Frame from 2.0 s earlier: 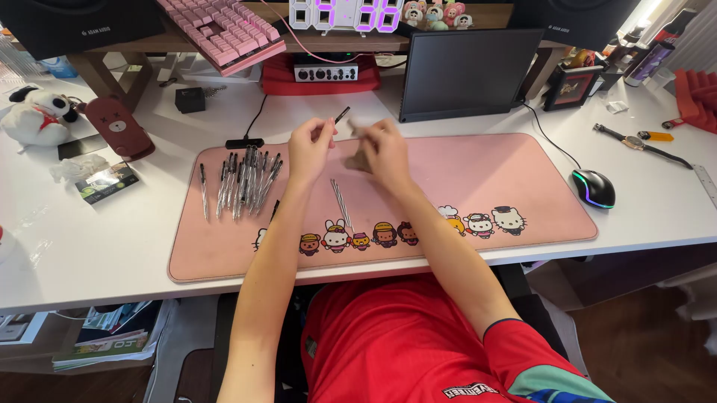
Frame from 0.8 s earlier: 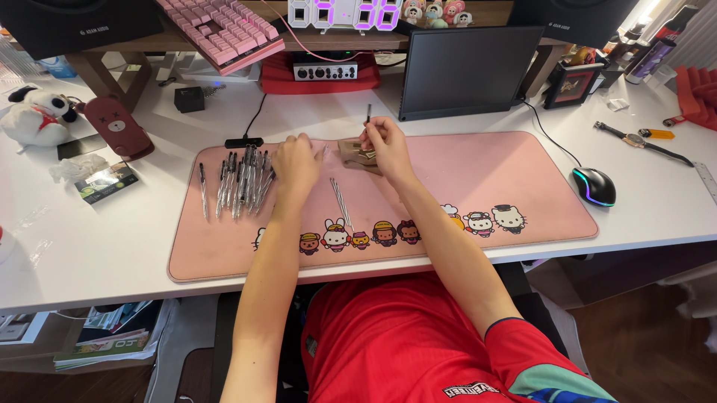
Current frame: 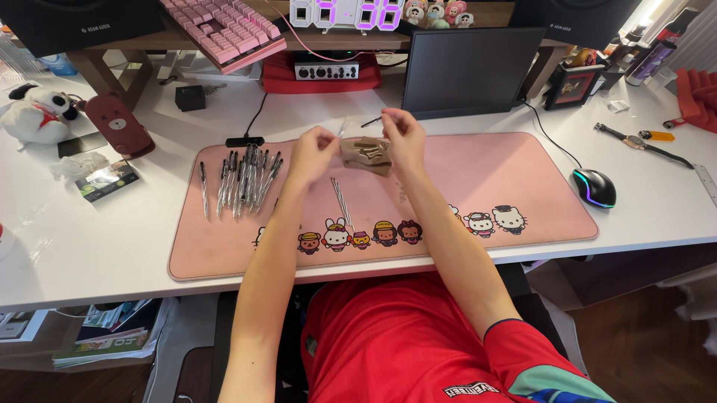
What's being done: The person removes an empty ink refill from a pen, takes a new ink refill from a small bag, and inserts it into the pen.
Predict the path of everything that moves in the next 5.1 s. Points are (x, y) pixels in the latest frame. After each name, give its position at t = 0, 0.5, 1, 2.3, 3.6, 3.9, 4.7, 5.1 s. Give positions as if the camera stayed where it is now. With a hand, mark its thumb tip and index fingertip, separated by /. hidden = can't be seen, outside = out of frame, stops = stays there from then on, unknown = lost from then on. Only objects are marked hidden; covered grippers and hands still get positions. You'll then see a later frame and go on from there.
clear pen with ink refill: (339, 131) (355, 150) (356, 151) (354, 150) (358, 139) (358, 141) stops
black pen cap: (372, 122) (387, 119) (383, 123) (372, 127) (373, 114) stops
left hand: (341, 141)/(336, 140) (358, 151)/(358, 146) (359, 153)/(359, 147) (358, 148)/(358, 145) (357, 146)/(360, 145) (357, 148)/(359, 148) (359, 140)/(361, 149) (359, 147)/(363, 150)
right hand: (384, 116)/(384, 111) (400, 107)/(400, 105) (396, 106)/(394, 106) (379, 115)/(379, 114) (369, 121)/(377, 105) (368, 126)/(377, 111) (368, 122)/(380, 104) (367, 123)/(375, 110)

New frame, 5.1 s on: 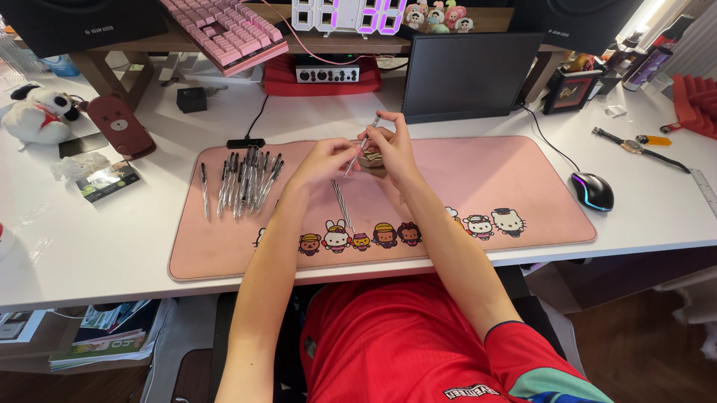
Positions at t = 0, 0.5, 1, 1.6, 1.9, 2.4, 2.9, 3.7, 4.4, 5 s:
clear pen with ink refill: (360, 149) (364, 140) (369, 128) (371, 127) (346, 131) (340, 157) (352, 125) (344, 132) (372, 122) (369, 139)
black pen cap: (375, 122) (391, 120) (398, 122) (396, 122) (379, 138) (326, 178) (377, 118) (391, 119) (404, 119) (389, 119)
left hand: (361, 150)/(364, 154) (318, 116)/(355, 139) (291, 110)/(342, 124) (344, 124)/(345, 124) (342, 126)/(340, 123) (353, 134)/(357, 142) (310, 109)/(337, 120) (339, 121)/(348, 130) (304, 106)/(334, 115) (352, 128)/(370, 135)
right hand: (369, 127)/(377, 114) (380, 120)/(392, 109) (384, 118)/(396, 109) (382, 118)/(394, 118) (360, 133)/(369, 134) (360, 131)/(352, 132) (386, 114)/(387, 124) (363, 131)/(351, 130) (394, 111)/(392, 125) (383, 117)/(375, 120)

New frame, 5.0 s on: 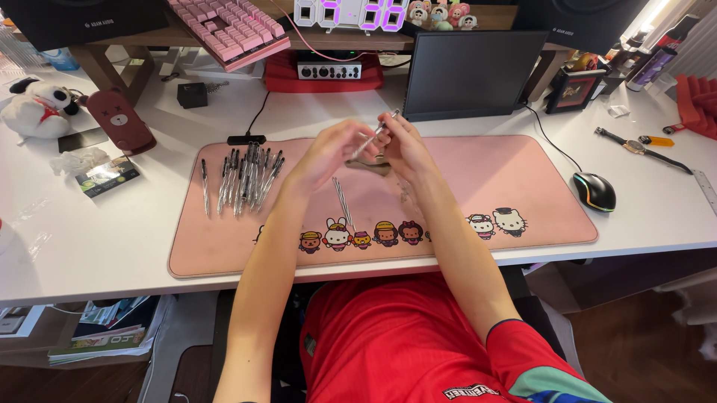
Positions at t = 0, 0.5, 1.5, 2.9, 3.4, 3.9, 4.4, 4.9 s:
clear pen with ink refill: (373, 137) (265, 141) hidden hidden hidden hidden hidden hidden
black pen cap: (393, 116) (271, 123) hidden hidden hidden hidden hidden hidden
small brown cloth bag: (369, 162) (369, 162) (369, 162) (376, 132) (379, 129) (374, 132) (384, 131) (385, 131)
clear empty pen barrel: hidden hidden (390, 101) (369, 122) (380, 119) (383, 115) (376, 127) (375, 128)
left hand: (356, 124)/(374, 132) (269, 159)/(268, 157) (328, 136)/(330, 131) (365, 137)/(363, 136) (363, 128)/(366, 140) (369, 139)/(362, 136) stops
right hand: (387, 114)/(379, 117) (426, 162)/(431, 160) (388, 113)/(387, 113) (372, 119)/(368, 121) (376, 116)/(371, 124) (373, 119)/(367, 124) (397, 112)/(391, 114) (395, 113)/(388, 119)

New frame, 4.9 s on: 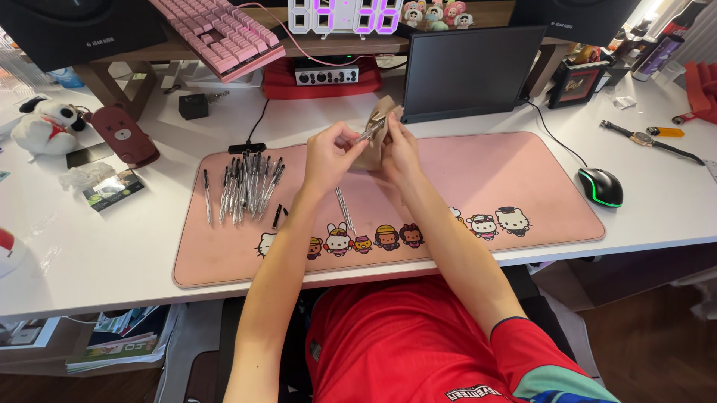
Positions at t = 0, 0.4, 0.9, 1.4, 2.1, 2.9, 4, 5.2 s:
small brown cloth bag: (378, 133) (365, 137) (384, 134) (367, 136) (382, 135) (363, 137) (372, 143) (364, 141)
clear empty pen barrel: (371, 130) (377, 119) (379, 134) (374, 120) (379, 133) (371, 120) (321, 112) (363, 127)
left hand: (365, 143)/(359, 140) (362, 139)/(356, 137) (375, 147)/(369, 146) (370, 142)/(363, 140) (377, 148)/(370, 148) (367, 143)/(360, 142) (338, 117)/(343, 122) (363, 140)/(356, 147)
right hand: (390, 114)/(384, 120) (372, 121)/(367, 131) (399, 113)/(393, 120) (375, 119)/(368, 125) (397, 115)/(390, 120) (372, 121)/(363, 125) (380, 116)/(377, 126) (364, 124)/(360, 131)

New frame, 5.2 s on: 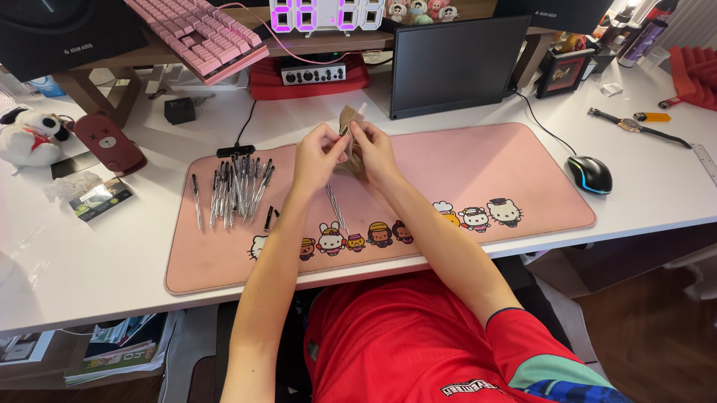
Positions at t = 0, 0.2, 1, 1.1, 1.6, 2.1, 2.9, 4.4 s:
small brown cloth bag: (351, 139) (352, 137) (363, 133) (362, 133) (363, 134) (364, 135) (366, 136) (360, 134)
clear empty pen barrel: (350, 125) (351, 127) (360, 130) (358, 131) (359, 132) (359, 132) (360, 133) (321, 119)
left hand: (350, 138)/(343, 145) (351, 138)/(344, 145) (354, 143)/(350, 150) (354, 143)/(349, 150) (353, 146)/(349, 150) (354, 147)/(348, 149) (350, 149)/(345, 147) (319, 114)/(316, 111)
right hand: (351, 122)/(347, 129) (352, 121)/(347, 129) (374, 107)/(366, 116) (371, 108)/(365, 117) (374, 108)/(367, 117) (373, 108)/(366, 118) (377, 112)/(374, 118) (365, 120)/(367, 116)

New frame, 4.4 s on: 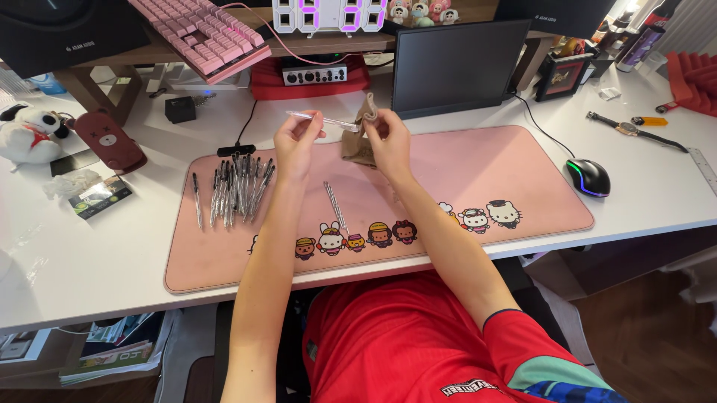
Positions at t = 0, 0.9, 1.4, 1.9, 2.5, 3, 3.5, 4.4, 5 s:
clear empty pen barrel: (322, 120) (324, 127) (326, 128) (326, 127) (344, 143) (325, 114) (337, 117) (351, 125) (350, 126)
small clear pen tip: hidden hidden hidden hidden (366, 123) (381, 116) (379, 117) (385, 114) (381, 111)
left hand: (320, 114)/(316, 111) (319, 115)/(320, 118) (321, 114)/(323, 118) (320, 114)/(322, 118) (344, 126)/(347, 120) (311, 114)/(308, 113) (319, 117)/(316, 114) (343, 131)/(339, 124) (343, 132)/(339, 127)
right hand: (365, 121)/(367, 117) (391, 181)/(396, 180) (391, 179)/(396, 176) (381, 158)/(387, 162) (370, 121)/(365, 115) (387, 113)/(387, 110) (385, 115)/(384, 111) (386, 115)/(385, 113) (385, 120)/(382, 109)

